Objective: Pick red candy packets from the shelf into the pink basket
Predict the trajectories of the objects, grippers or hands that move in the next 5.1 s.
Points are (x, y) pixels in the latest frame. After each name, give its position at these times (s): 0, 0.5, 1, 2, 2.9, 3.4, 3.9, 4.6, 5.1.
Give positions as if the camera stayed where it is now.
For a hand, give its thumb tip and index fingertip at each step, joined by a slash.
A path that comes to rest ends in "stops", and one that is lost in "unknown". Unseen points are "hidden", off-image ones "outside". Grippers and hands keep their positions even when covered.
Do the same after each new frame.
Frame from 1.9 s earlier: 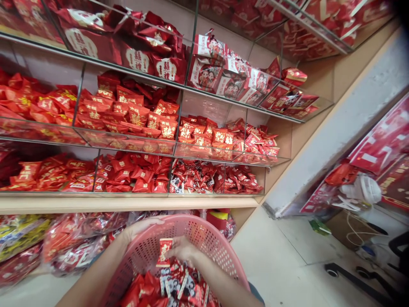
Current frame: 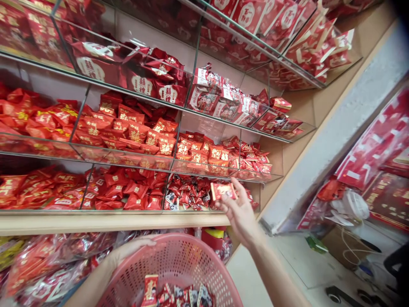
pink plastic basket: (171, 280) (165, 297) (162, 303) (163, 306) (168, 280) (173, 267) (171, 271) (165, 301) (163, 302)
red candy packet with cream ends: (223, 191) (180, 248) (176, 271) (155, 291) hidden hidden hidden hidden hidden
red candy packet with cream ends: hidden hidden hidden hidden hidden (258, 155) (263, 156) (183, 273) (184, 278)
right hand: (225, 194)/(233, 178) (181, 247)/(183, 236) (183, 273)/(178, 263) (151, 279)/(155, 268) (195, 218)/(187, 214) (252, 154)/(258, 157) (268, 159)/(269, 163) (191, 265)/(193, 262) (197, 271)/(192, 269)

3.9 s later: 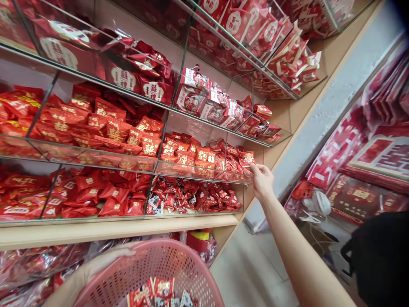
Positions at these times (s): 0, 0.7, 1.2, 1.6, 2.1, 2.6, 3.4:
pink plastic basket: (152, 281) outside outside outside (153, 288) (154, 287) hidden
red candy packet with cream ends: (247, 159) (166, 282) (167, 288) stops
red candy packet with cream ends: hidden hidden hidden hidden hidden (235, 163) (210, 208)
right hand: (251, 163)/(252, 166) (174, 273)/(176, 270) (181, 278)/(176, 276) (183, 275)/(175, 277) (222, 189)/(220, 188) (230, 165)/(234, 169) (225, 210)/(221, 213)

